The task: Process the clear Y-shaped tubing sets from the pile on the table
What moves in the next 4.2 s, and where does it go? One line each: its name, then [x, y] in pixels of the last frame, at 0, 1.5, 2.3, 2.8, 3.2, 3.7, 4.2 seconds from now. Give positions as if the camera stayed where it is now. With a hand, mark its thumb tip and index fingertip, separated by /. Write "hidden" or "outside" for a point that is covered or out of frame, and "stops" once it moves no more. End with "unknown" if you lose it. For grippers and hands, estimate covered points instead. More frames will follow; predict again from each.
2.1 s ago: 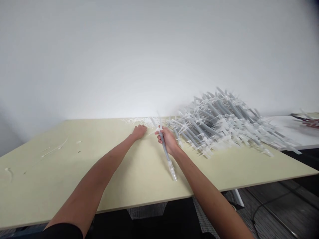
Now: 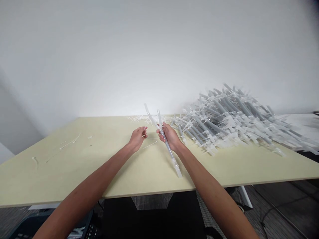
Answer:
white zip tie: [149, 131] [155, 133] [156, 133] [155, 133] stops
left hand: [146, 128]/[147, 129] [154, 133]/[155, 134] [154, 133]/[154, 135] [154, 133]/[154, 136] [154, 132]/[152, 136] stops
right hand: [164, 123]/[160, 127] [159, 125]/[158, 131] [159, 125]/[159, 132] [159, 126]/[159, 133] [154, 130]/[158, 132] [155, 131]/[155, 126] [155, 130]/[156, 128]

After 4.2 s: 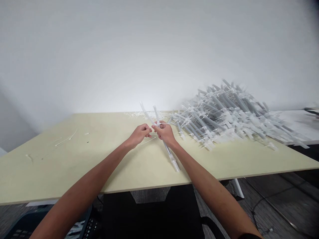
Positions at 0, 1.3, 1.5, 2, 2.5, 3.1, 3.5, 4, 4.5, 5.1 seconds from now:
clear Y-shaped tubing set: [162, 136] [160, 134] [162, 134] [161, 134] [158, 135] [164, 132] [163, 132] [161, 131] [161, 129] [157, 129]
white zip tie: hidden hidden hidden hidden hidden [153, 138] [154, 137] [148, 123] [152, 125] [151, 125]
left hand: [152, 129]/[149, 132] [153, 125]/[153, 129] [151, 126]/[152, 135] [152, 126]/[152, 136] [152, 125]/[153, 128] [156, 139]/[155, 135] [154, 139]/[155, 140] [148, 127]/[150, 128] [148, 127]/[148, 126] [149, 126]/[149, 124]
right hand: [153, 126]/[154, 124] [158, 121]/[153, 129] [158, 121]/[153, 123] [157, 122]/[156, 130] [156, 122]/[150, 125] [160, 122]/[159, 122] [159, 122]/[173, 114] [158, 121]/[156, 121] [159, 122]/[159, 118] [161, 121]/[153, 122]

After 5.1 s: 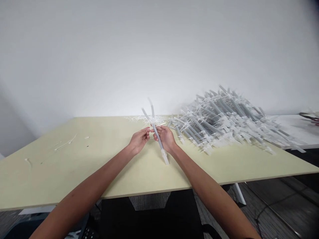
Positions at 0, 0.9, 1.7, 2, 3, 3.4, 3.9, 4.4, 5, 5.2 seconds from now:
clear Y-shaped tubing set: [157, 133] [158, 135] [159, 135] [160, 135] [161, 135] [162, 136] [159, 137] [158, 137] [157, 139] [153, 140]
left hand: [149, 130]/[149, 128] [149, 129]/[150, 128] [151, 131]/[151, 129] [151, 130]/[151, 129] [152, 131]/[152, 135] [151, 131]/[150, 135] [151, 127]/[152, 136] [151, 129]/[152, 138] [154, 130]/[157, 135] [154, 129]/[157, 133]
right hand: [161, 126]/[152, 126] [156, 126]/[153, 130] [157, 125]/[155, 129] [157, 126]/[156, 129] [154, 127]/[155, 128] [155, 127]/[156, 129] [156, 125]/[156, 131] [153, 128]/[156, 131] [157, 125]/[153, 126] [155, 127]/[151, 127]

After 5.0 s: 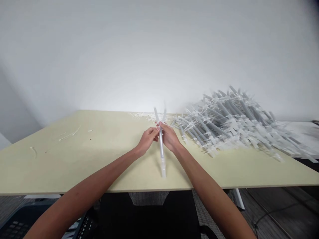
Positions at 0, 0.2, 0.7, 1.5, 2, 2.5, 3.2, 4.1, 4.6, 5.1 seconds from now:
clear Y-shaped tubing set: [161, 137] [157, 138] [157, 137] [157, 137] [173, 115] [168, 116] [167, 114] [165, 115] [161, 115] [165, 116]
white zip tie: hidden hidden hidden hidden [160, 134] [154, 136] [159, 134] [161, 136] [159, 136] [158, 135]
left hand: [159, 128]/[161, 133] [158, 127]/[161, 131] [157, 127]/[161, 131] [161, 131]/[163, 136] [160, 136]/[162, 133] [148, 136]/[150, 138] [156, 133]/[158, 135] [163, 139]/[161, 135] [160, 135]/[159, 136] [157, 134]/[157, 134]
right hand: [162, 123]/[157, 123] [159, 124]/[156, 124] [159, 124]/[155, 124] [159, 125]/[154, 127] [172, 118]/[168, 118] [163, 127]/[161, 125] [162, 131]/[164, 133] [161, 130]/[164, 134] [158, 136]/[160, 132] [159, 135]/[161, 132]

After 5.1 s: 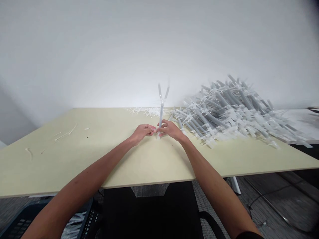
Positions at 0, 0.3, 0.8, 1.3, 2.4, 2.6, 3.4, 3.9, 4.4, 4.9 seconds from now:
clear Y-shaped tubing set: [161, 110] [161, 109] [160, 110] [158, 109] [160, 109] [158, 110] [162, 109] [163, 109] [162, 110] [168, 111]
left hand: [155, 129]/[155, 129] [155, 130]/[155, 130] [155, 130]/[154, 131] [152, 131]/[153, 131] [154, 128]/[152, 134] [155, 127]/[155, 133] [159, 134]/[154, 130] [152, 126]/[152, 128] [153, 126]/[152, 129] [157, 126]/[155, 129]
right hand: [157, 130]/[158, 127] [157, 131]/[158, 127] [158, 125]/[158, 127] [156, 126]/[157, 128] [158, 125]/[156, 125] [157, 127]/[155, 125] [156, 126]/[156, 123] [156, 129]/[156, 124] [157, 126]/[157, 126] [159, 123]/[160, 121]

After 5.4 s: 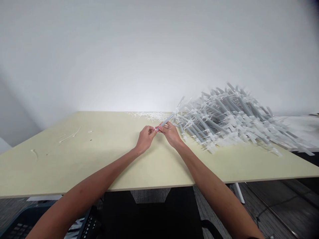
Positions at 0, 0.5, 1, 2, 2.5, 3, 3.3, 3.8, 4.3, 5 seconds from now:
clear Y-shaped tubing set: [170, 116] [172, 117] [170, 116] [173, 110] [167, 113] [169, 114] [170, 114] [174, 118] stops
white zip tie: hidden hidden hidden hidden hidden hidden [152, 115] [160, 134] [162, 135] [163, 137]
left hand: [157, 130]/[155, 132] [157, 129]/[155, 132] [169, 129]/[168, 122] [152, 122]/[150, 120] [153, 122]/[155, 119] [155, 123]/[155, 123] [151, 115]/[152, 113] [157, 133]/[157, 132] [159, 136]/[160, 135] [164, 141]/[162, 139]
right hand: [160, 127]/[161, 125] [159, 127]/[161, 125] [170, 116]/[166, 117] [165, 125]/[167, 124] [163, 133]/[164, 130] [163, 133]/[164, 130] [164, 133]/[165, 130] [164, 135]/[165, 134] [164, 134]/[165, 133] [162, 135]/[164, 134]

